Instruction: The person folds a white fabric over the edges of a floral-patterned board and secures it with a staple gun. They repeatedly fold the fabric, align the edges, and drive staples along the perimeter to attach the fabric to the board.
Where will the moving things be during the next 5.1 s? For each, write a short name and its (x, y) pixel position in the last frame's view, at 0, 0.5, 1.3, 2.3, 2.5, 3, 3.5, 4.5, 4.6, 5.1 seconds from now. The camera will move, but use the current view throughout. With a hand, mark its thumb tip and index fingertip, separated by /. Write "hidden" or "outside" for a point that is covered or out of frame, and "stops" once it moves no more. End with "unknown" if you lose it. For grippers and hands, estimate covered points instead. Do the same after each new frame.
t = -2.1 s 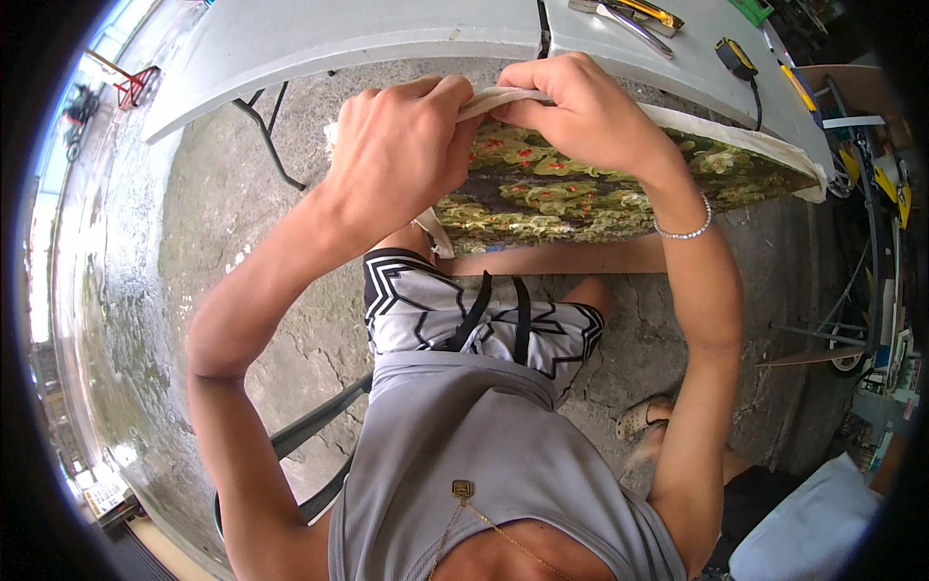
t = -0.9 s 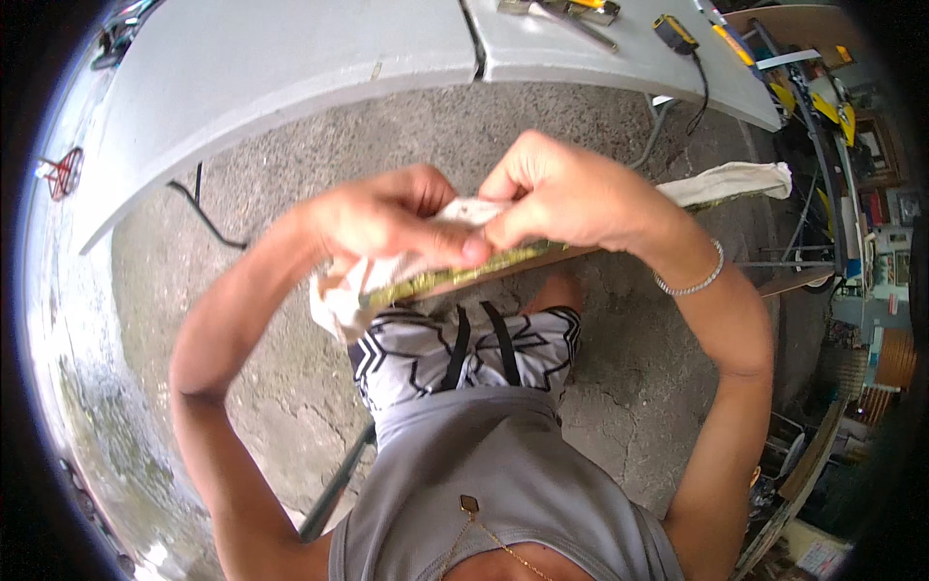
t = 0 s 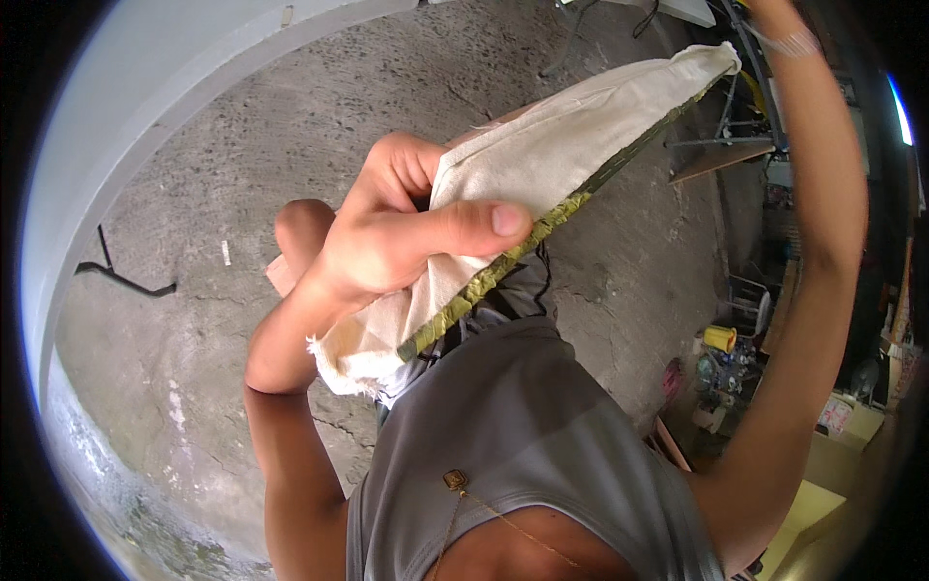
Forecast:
floral painted canvas board with white fabric edges: (566, 196) (555, 188) (539, 185) (539, 181) (553, 198) (567, 190) (576, 189) (536, 174) (537, 174) (538, 166)
chrome staple gun with yellow handle: (651, 130) (697, 338) (659, 346) (664, 338) (671, 356) (762, 73) outside outside stops
left hand: (503, 221)/(492, 236) (506, 226)/(494, 240) (503, 232)/(492, 228) (513, 229)/(502, 232) (520, 240)/(512, 250) (512, 219)/(500, 233) (500, 221)/(494, 231) (347, 161)/(271, 133) (344, 166)/(276, 138) (377, 164)/(311, 128)
right hand: outside (666, 415)/(674, 342) (632, 428)/(618, 363) (621, 434)/(597, 354) (596, 435)/(595, 334) (788, 98)/(789, 69) outside (418, 137)/(402, 125) (412, 128)/(405, 121) (401, 105)/(377, 108)

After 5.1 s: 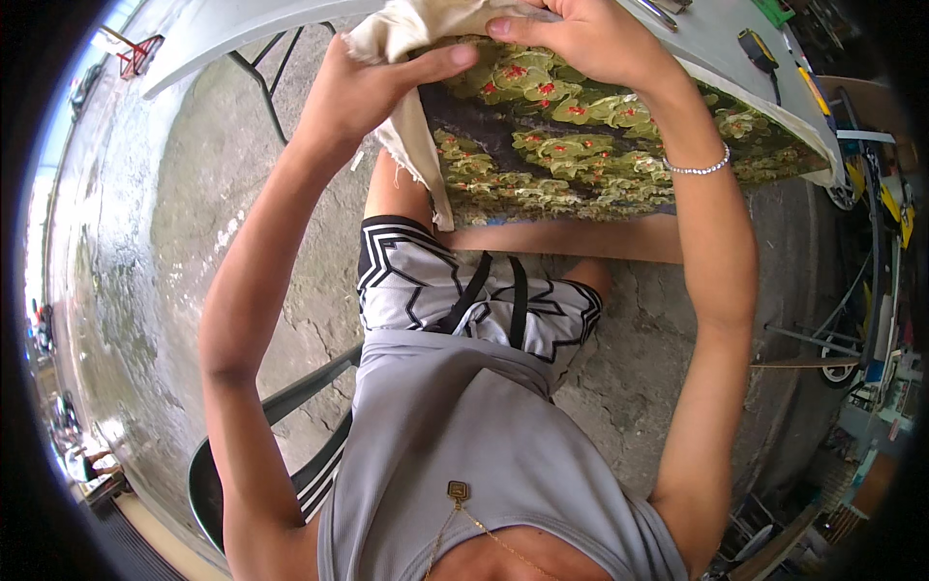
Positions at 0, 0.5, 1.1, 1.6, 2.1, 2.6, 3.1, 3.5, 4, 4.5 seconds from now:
floral painted canvas board with white fabric edges: (588, 142) (588, 140) (562, 131) (548, 120) (559, 113) (556, 76) (526, 69) (513, 48) (513, 59) (514, 66)
chrome staple gun with yellow handle: (658, 10) (658, 10) (658, 10) (658, 10) (658, 10) (658, 10) (725, 28) (851, 99) (591, 240) (585, 253)
left hand: (460, 54)/(444, 33) (458, 45)/(439, 40) (450, 49)/(459, 29) (507, 94)/(485, 61) (485, 75)/(473, 72) (476, 69)/(485, 89) (470, 74)/(469, 95) (468, 59)/(465, 88) (475, 69)/(461, 97) (474, 77)/(464, 103)
right hand: (490, 27)/(483, 34) (489, 40)/(476, 39) (484, 53)/(487, 67) (498, 54)/(492, 62) (505, 68)/(508, 81) (554, 18)/(545, 13) outside outside/(810, 20) (423, 269)/(503, 223) (417, 277)/(499, 241)

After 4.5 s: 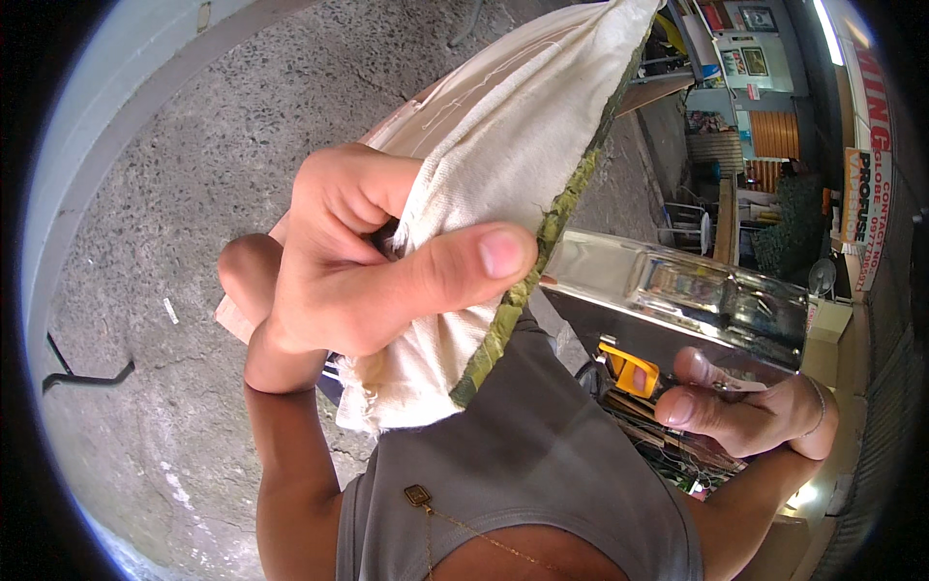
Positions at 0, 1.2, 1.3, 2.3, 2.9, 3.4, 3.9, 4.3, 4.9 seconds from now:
floral painted canvas board with white fabric edges: (537, 189) (553, 223) (557, 224) (531, 185) (517, 155) (515, 162) (511, 164) (493, 161) (509, 168)
chrome staple gun with yellow handle: (671, 312) (663, 326) (669, 326) outside stops
left hand: (516, 251)/(498, 280) (538, 271)/(521, 285) (539, 264)/(522, 279) (417, 222)/(414, 222) (367, 197)/(264, 188) (330, 149)/(266, 165) (325, 153)/(267, 138) (329, 190)/(281, 171) (423, 199)/(396, 172)
right hand: (646, 430)/(650, 365) (641, 425)/(651, 346) (660, 421)/(671, 345) (396, 80)/(343, 28) (367, 124)/(329, 91) (351, 110)/(343, 81) (342, 125)/(329, 94) (357, 152)/(342, 161) (389, 156)/(347, 160)

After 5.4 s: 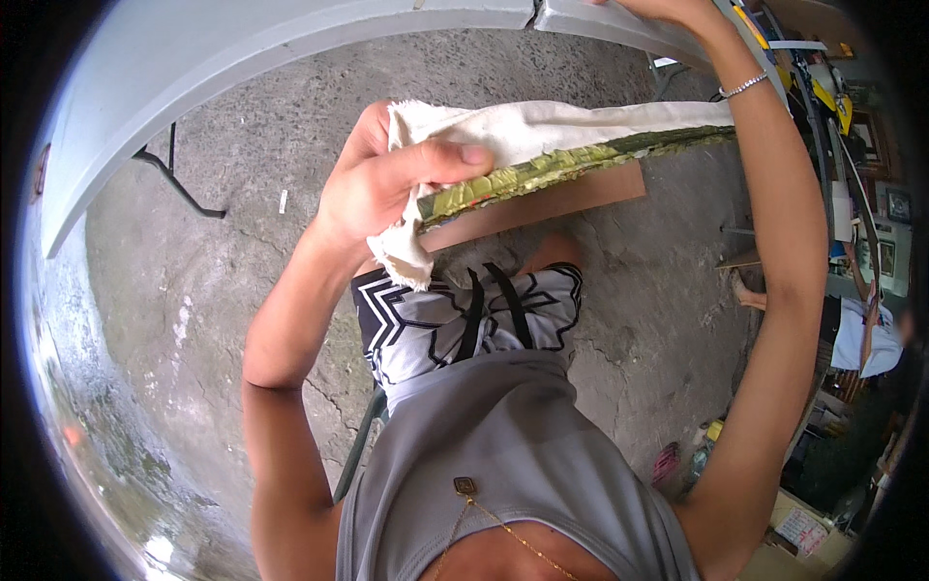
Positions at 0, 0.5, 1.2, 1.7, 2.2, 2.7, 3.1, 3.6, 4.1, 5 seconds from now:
floral painted canvas board with white fabric edges: (573, 160) (536, 151) (539, 134) (539, 145) (546, 155) (569, 147) (592, 160) (563, 185) (573, 182) (542, 166)
chrome staple gun with yellow handle: (652, 1) (686, 5) (695, 358) (678, 368) (678, 380) (762, 88) (710, 47) outside stops
left hand: (475, 162)/(479, 167) (477, 170)/(483, 176) (492, 160)/(480, 185) (495, 167)/(505, 187) (497, 186)/(512, 194) (500, 160)/(503, 172) (514, 159)/(517, 159) (450, 160)/(417, 134) (429, 139)/(399, 108) (421, 125)/(431, 138)
right hand: outside outside (580, 435)/(606, 360) (549, 446)/(602, 364) (476, 416)/(542, 360) (742, 32)/(787, 73) outside (454, 137)/(444, 120) (447, 109)/(442, 94) (452, 138)/(446, 156)

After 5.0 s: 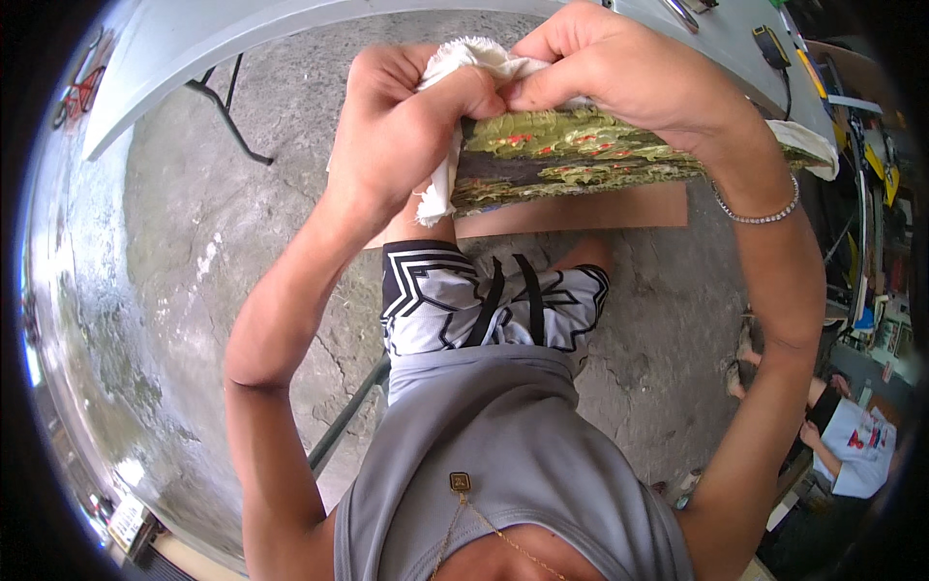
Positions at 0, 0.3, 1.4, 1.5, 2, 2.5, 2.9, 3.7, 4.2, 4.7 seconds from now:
floral painted canvas board with white fabric edges: (595, 153) (605, 139) (571, 112) (573, 111) (584, 123) (576, 118) (580, 118) (584, 130) (578, 126) (572, 121)
chrome staple gun with yellow handle: (685, 10) (685, 10) (724, 336) (719, 345) (678, 332) (694, 335) (693, 334) (690, 362) (667, 365) (682, 383)
left hand: (483, 91)/(491, 107) (503, 119)/(507, 137) (490, 150)/(529, 131) (493, 149)/(524, 134) (489, 152)/(546, 136) (494, 154)/(550, 136) (493, 151)/(552, 134) (502, 164)/(549, 145) (502, 162)/(561, 140) (499, 160)/(561, 136)
right hand: (512, 109)/(502, 127) outside (635, 448)/(685, 373) (598, 458)/(653, 365) (568, 414)/(603, 339) (550, 456)/(622, 337) (543, 464)/(616, 323) (513, 442)/(601, 330) (489, 469)/(558, 360) (470, 465)/(557, 348)

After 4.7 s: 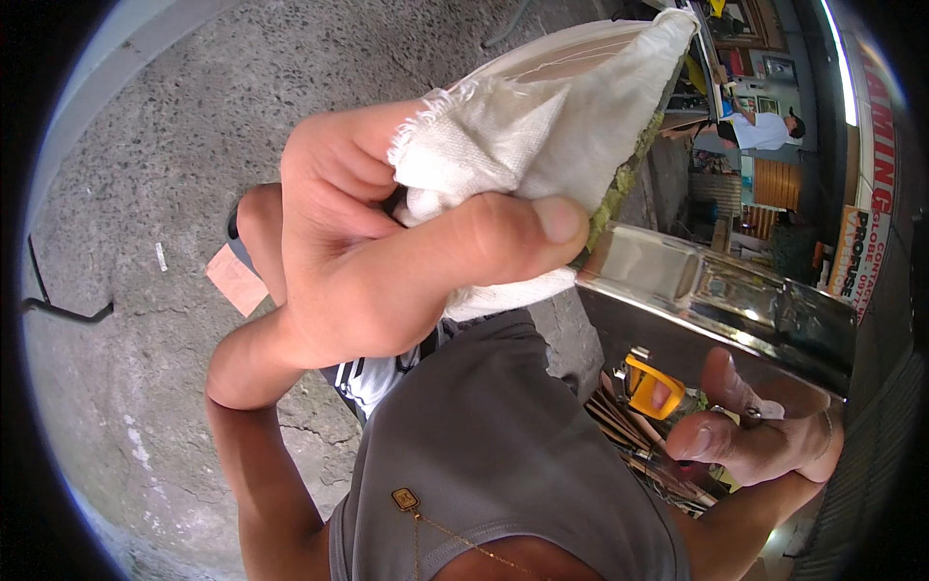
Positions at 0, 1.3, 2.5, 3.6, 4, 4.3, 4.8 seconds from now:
floral painted canvas board with white fabric edges: (595, 145) (520, 92) (492, 81) (551, 78) (386, 136) (384, 151) (401, 166)
chrome staple gun with yellow handle: (711, 322) outside outside hidden hidden hidden hidden
left hand: (527, 242)/(556, 153) (325, 2)/outside outside outside (516, 55)/(477, 53) (493, 79)/(461, 78) (435, 95)/(414, 78)

